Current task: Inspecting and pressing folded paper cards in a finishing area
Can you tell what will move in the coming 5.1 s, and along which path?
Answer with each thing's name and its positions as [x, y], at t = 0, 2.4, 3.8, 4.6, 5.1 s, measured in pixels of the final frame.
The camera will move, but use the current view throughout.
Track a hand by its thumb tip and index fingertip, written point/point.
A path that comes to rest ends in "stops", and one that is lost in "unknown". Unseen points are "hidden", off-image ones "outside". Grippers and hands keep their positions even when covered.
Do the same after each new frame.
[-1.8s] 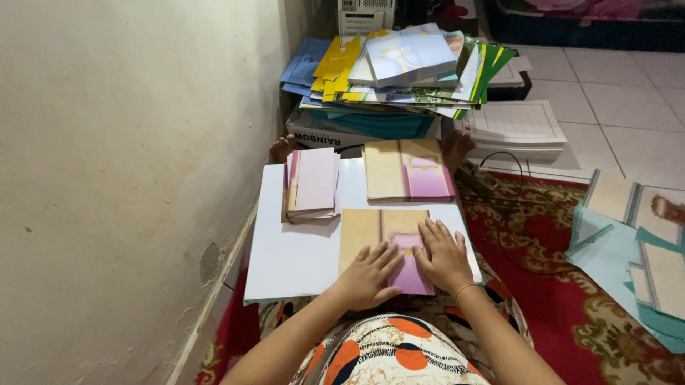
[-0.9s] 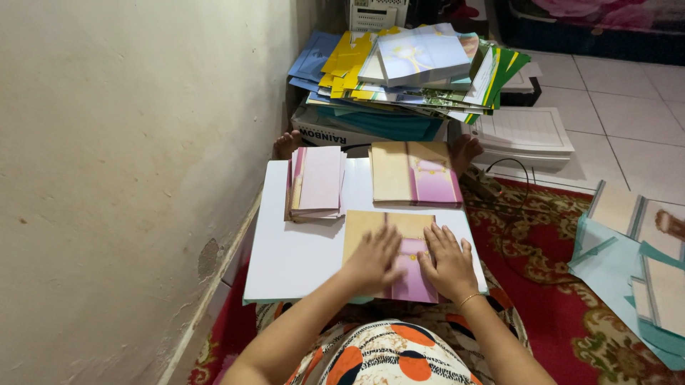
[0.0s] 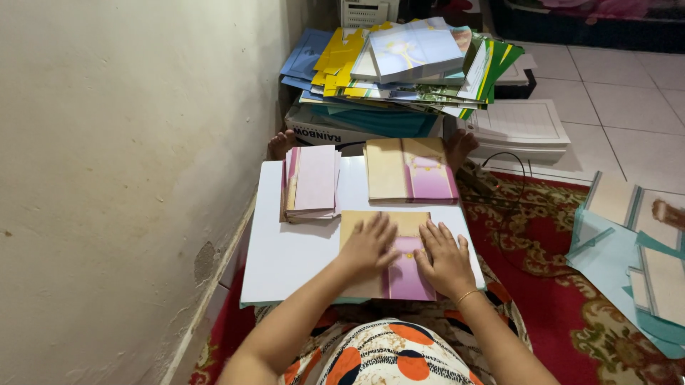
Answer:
pink and gold folded card: [386, 255] [387, 252] [411, 152] [404, 165] [403, 165]
pink and gold folded card: [311, 178] [311, 178] [311, 178] [311, 178] [317, 200]
left hand: [401, 261]/[397, 230] outside [374, 177]/[365, 161] [380, 186]/[374, 169] [311, 237]/[314, 213]
right hand: [414, 252]/[419, 228] [447, 245]/[437, 246] [450, 182]/[462, 163] [441, 183]/[450, 169] [358, 225]/[349, 204]

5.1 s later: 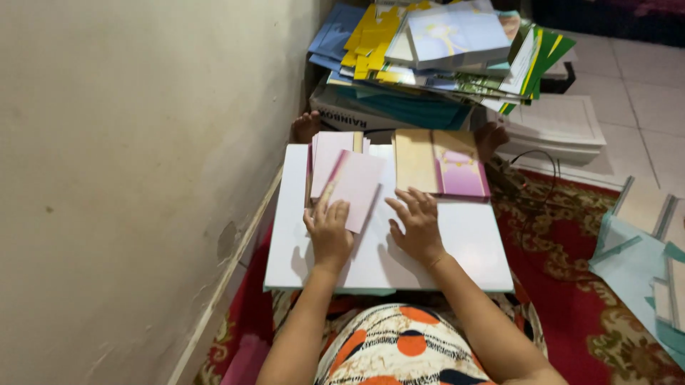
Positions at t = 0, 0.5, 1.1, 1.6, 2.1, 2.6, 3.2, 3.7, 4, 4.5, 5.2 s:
pink and gold folded card: [348, 190] [415, 253] [417, 252] [416, 254] [416, 242] [417, 244] [423, 246] [423, 245] stops
left hand: [343, 229]/[347, 204] [343, 274]/[340, 248] [398, 274]/[384, 253] [387, 226]/[385, 219] [407, 264]/[395, 232] [402, 258]/[390, 227] [405, 256]/[395, 227] [404, 255]/[394, 226] [405, 254]/[394, 226] [405, 251]/[392, 223] [404, 249]/[390, 221]
right hand: [392, 221]/[386, 199] [411, 276]/[410, 271] [428, 266]/[447, 247] [397, 275]/[387, 255] [407, 272]/[404, 242] [408, 279]/[402, 248] [414, 288]/[409, 258] [408, 257]/[405, 230] [464, 292]/[464, 260] [406, 225]/[412, 203] [406, 254]/[405, 228]

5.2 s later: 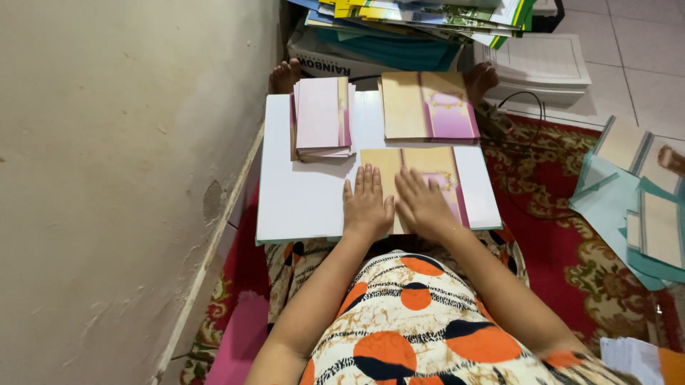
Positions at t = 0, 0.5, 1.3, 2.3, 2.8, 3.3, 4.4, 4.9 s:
left hand: [393, 199]/[378, 172] [394, 199]/[378, 172] [394, 198]/[380, 173] [394, 198]/[383, 172] [393, 197]/[380, 171] [433, 188]/[419, 157] [421, 245]/[437, 221] [430, 210]/[422, 172]
right hand: [395, 204]/[393, 178] [390, 176]/[395, 153] [394, 178]/[394, 154] [393, 176]/[397, 153] [451, 206]/[458, 181] [438, 195]/[444, 170] [441, 194]/[447, 166] [438, 196]/[442, 170]

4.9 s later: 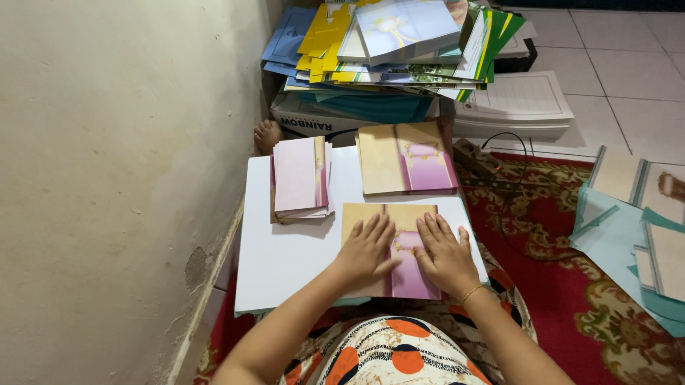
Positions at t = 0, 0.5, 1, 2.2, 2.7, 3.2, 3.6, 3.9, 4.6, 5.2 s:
pink and gold folded card: [391, 249] [390, 250] [390, 249] [387, 252] [388, 250] [389, 250] [388, 248] [387, 248] [404, 207] [402, 157]
left hand: [403, 266]/[395, 226] [398, 285]/[406, 247] [407, 284]/[407, 243] [404, 269]/[394, 230] [407, 282]/[403, 234] [412, 290]/[410, 249] [357, 289]/[341, 255] [358, 293]/[333, 255] [363, 240]/[350, 222] [369, 175]/[364, 172]
right hand: [414, 248]/[417, 221] [413, 248]/[417, 221] [415, 248]/[417, 221] [411, 251]/[409, 225] [412, 250]/[411, 223] [413, 249]/[412, 224] [430, 247]/[426, 242] [415, 299]/[440, 252] [444, 246]/[463, 216] [435, 177]/[449, 162]

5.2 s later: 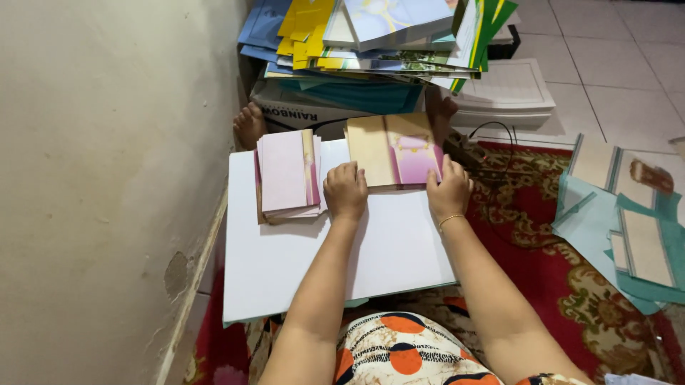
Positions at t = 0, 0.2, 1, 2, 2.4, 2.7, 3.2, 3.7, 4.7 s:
pink and gold folded card: [289, 169] [289, 169] [366, 233] [384, 252] stops
left hand: [363, 171]/[357, 167] [371, 191]/[367, 173] [338, 278]/[340, 249] [383, 289]/[368, 264] [345, 268]/[347, 264] [355, 268]/[340, 241] [367, 252]/[352, 223] stops
right hand: [430, 171]/[444, 155] [434, 170]/[444, 150] [371, 246]/[370, 245] [395, 276]/[393, 271] [433, 244]/[416, 232] [407, 261]/[405, 235] [374, 244]/[373, 215] [376, 268]/[372, 235] [384, 295]/[372, 262]

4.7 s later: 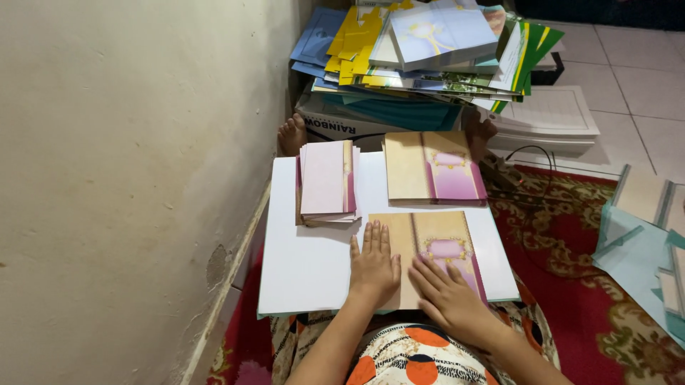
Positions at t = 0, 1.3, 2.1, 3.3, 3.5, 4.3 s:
right hand: [416, 305]/[406, 271] [411, 263]/[410, 234] [452, 302]/[451, 266] [406, 256]/[410, 229] [414, 300]/[402, 269] [465, 283]/[475, 255]

